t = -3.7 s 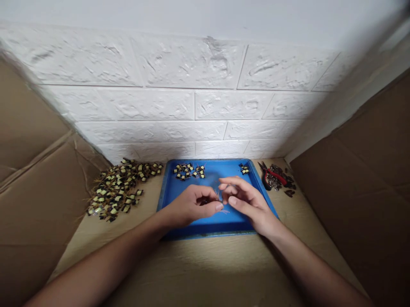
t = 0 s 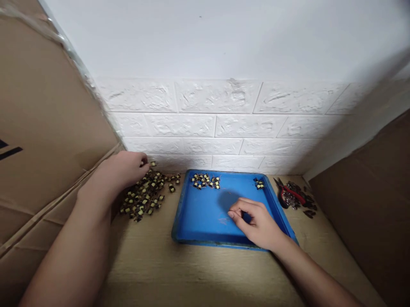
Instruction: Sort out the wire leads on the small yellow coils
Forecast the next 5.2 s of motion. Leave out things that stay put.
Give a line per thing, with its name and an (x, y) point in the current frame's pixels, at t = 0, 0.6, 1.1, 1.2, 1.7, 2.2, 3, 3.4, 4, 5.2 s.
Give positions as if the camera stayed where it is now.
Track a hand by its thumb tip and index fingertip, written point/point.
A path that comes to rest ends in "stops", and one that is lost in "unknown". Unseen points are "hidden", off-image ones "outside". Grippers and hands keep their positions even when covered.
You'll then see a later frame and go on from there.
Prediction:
small yellow coil with wire leads: (153, 165) hidden hidden hidden (224, 202) (234, 201) (234, 204) (234, 205) (234, 203) (239, 204)
right hand: (231, 213)/(234, 220) (231, 215)/(234, 223) (231, 214)/(234, 222) (231, 214)/(234, 222) (236, 212)/(226, 201) (235, 206)/(231, 192) (239, 202)/(237, 207) (237, 204)/(237, 209) (246, 199)/(241, 200) (239, 207)/(236, 199)

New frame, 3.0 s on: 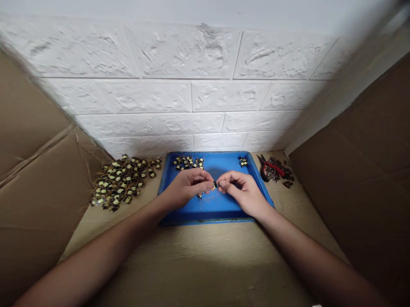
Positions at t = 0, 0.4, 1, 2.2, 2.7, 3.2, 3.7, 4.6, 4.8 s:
right hand: (219, 182)/(218, 186) (217, 184)/(218, 188) (226, 177)/(222, 179) (219, 186)/(217, 178) (221, 182)/(222, 183) (221, 182)/(222, 183) (221, 183)/(219, 182) (218, 182)/(221, 187) (219, 182)/(221, 187)

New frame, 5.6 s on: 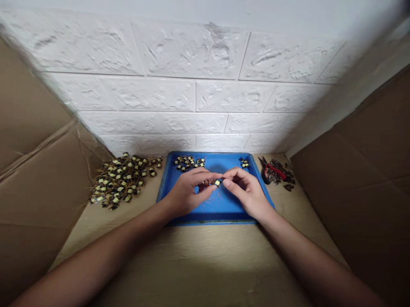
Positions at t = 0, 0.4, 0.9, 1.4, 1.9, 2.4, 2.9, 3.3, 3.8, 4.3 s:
left hand: (213, 187)/(222, 179) (214, 187)/(219, 173) (217, 187)/(219, 182) (214, 189)/(214, 190) (220, 193)/(221, 192) (218, 190)/(221, 197) (219, 191)/(219, 199) (217, 189)/(219, 197) (214, 186)/(216, 195) (216, 189)/(218, 200)
right hand: (225, 181)/(224, 182) (219, 186)/(220, 186) (221, 184)/(226, 187) (222, 189)/(217, 178) (221, 189)/(223, 188) (223, 188)/(225, 191) (222, 187)/(222, 190) (230, 182)/(231, 188) (221, 188)/(222, 191) (222, 189)/(223, 191)

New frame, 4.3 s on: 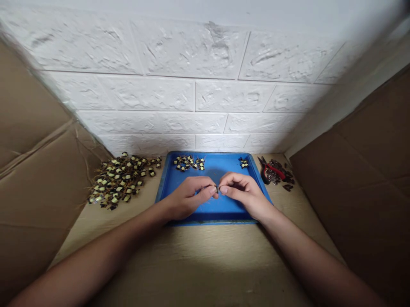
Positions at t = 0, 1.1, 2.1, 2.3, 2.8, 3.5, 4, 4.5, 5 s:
small yellow coil with wire leads: (217, 189) (216, 188) (212, 183) (213, 182) (214, 182) (215, 184) (213, 182) (213, 180) (217, 185)
left hand: (216, 189)/(217, 200) (216, 189)/(219, 193) (215, 185)/(218, 193) (214, 184)/(218, 191) (214, 185)/(219, 190) (215, 185)/(217, 191) (212, 182)/(214, 188) (212, 181)/(210, 187) (216, 187)/(214, 193)
right hand: (221, 189)/(222, 191) (221, 186)/(221, 189) (229, 169)/(227, 172) (222, 180)/(219, 179) (220, 181)/(220, 186) (221, 181)/(220, 182) (224, 185)/(222, 187) (224, 190)/(220, 189) (225, 187)/(222, 187)

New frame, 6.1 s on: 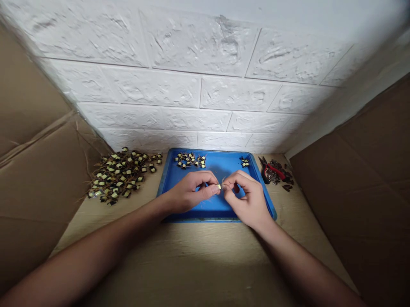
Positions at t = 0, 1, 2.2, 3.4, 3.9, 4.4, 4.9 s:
left hand: (219, 189)/(218, 195) (215, 183)/(212, 190) (218, 187)/(214, 195) (215, 180)/(214, 190) (217, 183)/(217, 193) stops
right hand: (226, 188)/(226, 193) (226, 191)/(226, 195) (226, 188)/(225, 194) (224, 192)/(224, 196) (224, 181)/(223, 184) (225, 181)/(225, 185) (225, 181)/(225, 186)

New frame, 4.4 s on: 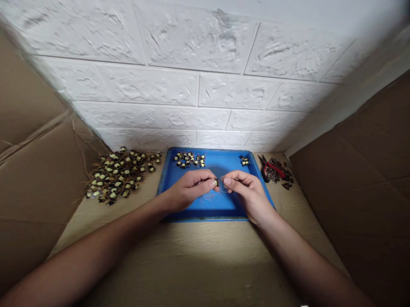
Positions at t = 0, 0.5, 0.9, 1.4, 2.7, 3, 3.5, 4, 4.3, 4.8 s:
small yellow coil with wire leads: (216, 182) (217, 183) (217, 184) (217, 184) (220, 193) (218, 186) (217, 182) (216, 179) (216, 179) (218, 182)
left hand: (217, 182)/(217, 193) (217, 183)/(218, 193) (218, 184)/(219, 194) (218, 185)/(218, 195) (220, 195)/(223, 204) (219, 187)/(219, 198) (218, 182)/(216, 192) stops
right hand: (224, 180)/(224, 184) (224, 181)/(224, 185) (225, 181)/(224, 184) (225, 180)/(225, 185) (229, 195)/(228, 193) (229, 188)/(229, 190) (226, 188)/(226, 191) (226, 185)/(223, 184) stops

